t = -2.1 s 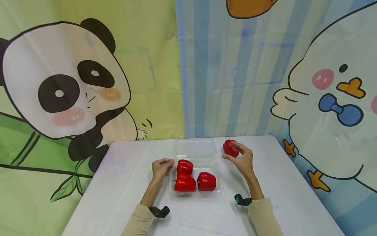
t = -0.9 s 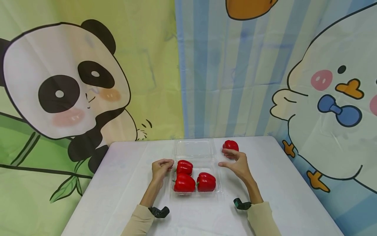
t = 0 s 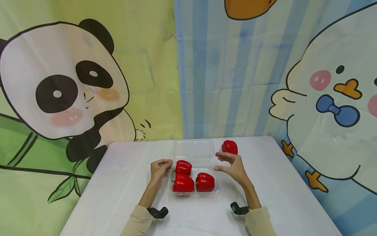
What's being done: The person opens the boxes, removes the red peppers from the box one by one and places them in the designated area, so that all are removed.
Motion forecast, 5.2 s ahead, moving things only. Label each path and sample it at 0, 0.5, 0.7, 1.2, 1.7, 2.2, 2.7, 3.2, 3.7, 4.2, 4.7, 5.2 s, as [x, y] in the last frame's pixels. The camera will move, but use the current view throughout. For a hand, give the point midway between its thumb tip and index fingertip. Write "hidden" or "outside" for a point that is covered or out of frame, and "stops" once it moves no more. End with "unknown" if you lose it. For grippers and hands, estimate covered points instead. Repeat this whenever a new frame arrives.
red bell pepper: [205, 182] [205, 182] [205, 182] [205, 182] [205, 182] [205, 182] [205, 182] [205, 182] [205, 181] [205, 179] [204, 177] [205, 175]
right hand: [215, 161] [209, 167] [207, 170] [204, 175] [203, 178] [203, 181] [203, 183] [203, 183] [203, 183] [202, 181] [202, 178] [202, 176]

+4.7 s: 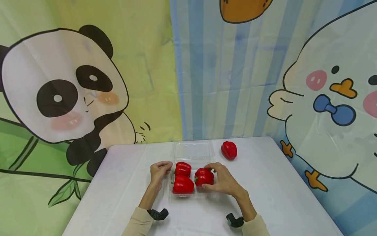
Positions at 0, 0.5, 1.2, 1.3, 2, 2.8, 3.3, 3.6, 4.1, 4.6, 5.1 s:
red bell pepper: [204, 178] [204, 176] [207, 173] [207, 173] [209, 171] [209, 170] [209, 170] [210, 170] [211, 170] [212, 169] [213, 168]
right hand: [202, 179] [201, 177] [204, 173] [204, 172] [206, 169] [206, 169] [206, 169] [207, 168] [207, 168] [209, 168] [210, 167]

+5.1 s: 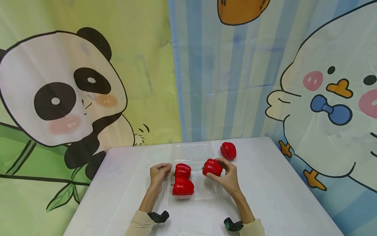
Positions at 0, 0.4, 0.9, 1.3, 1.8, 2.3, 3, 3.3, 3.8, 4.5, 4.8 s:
red bell pepper: [213, 168] [215, 167] [218, 166] [220, 166] [225, 165] [228, 165] [234, 164] [236, 163] [240, 163] [244, 162] [245, 162]
right hand: [210, 167] [212, 166] [215, 165] [218, 165] [223, 163] [226, 163] [232, 162] [234, 161] [239, 160] [245, 160] [245, 159]

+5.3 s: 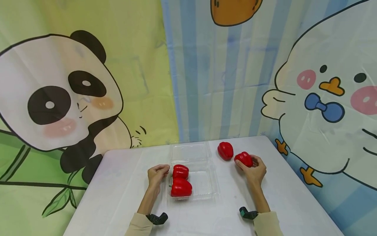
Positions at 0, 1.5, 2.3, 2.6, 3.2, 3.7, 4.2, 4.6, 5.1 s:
red bell pepper: [244, 160] [247, 157] [246, 152] [245, 151] [243, 149] stops
right hand: [244, 158] [248, 156] [248, 151] [247, 149] stops

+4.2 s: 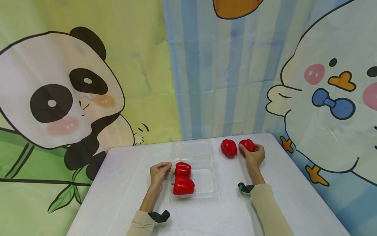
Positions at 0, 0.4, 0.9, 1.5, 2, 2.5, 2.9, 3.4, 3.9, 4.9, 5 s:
right hand: [249, 145] [249, 145] [249, 145] [252, 143] [250, 135] [239, 139] [231, 145] [221, 152] [212, 156] [199, 165] [198, 165]

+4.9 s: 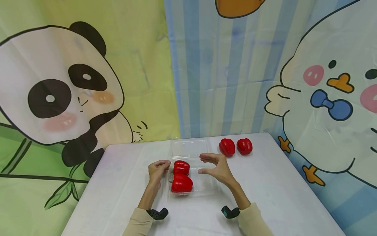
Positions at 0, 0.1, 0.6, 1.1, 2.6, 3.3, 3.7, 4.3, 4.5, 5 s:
right hand: [198, 163] [197, 164] [192, 168] [189, 171] [181, 183] [180, 184] [180, 183] [179, 182] stops

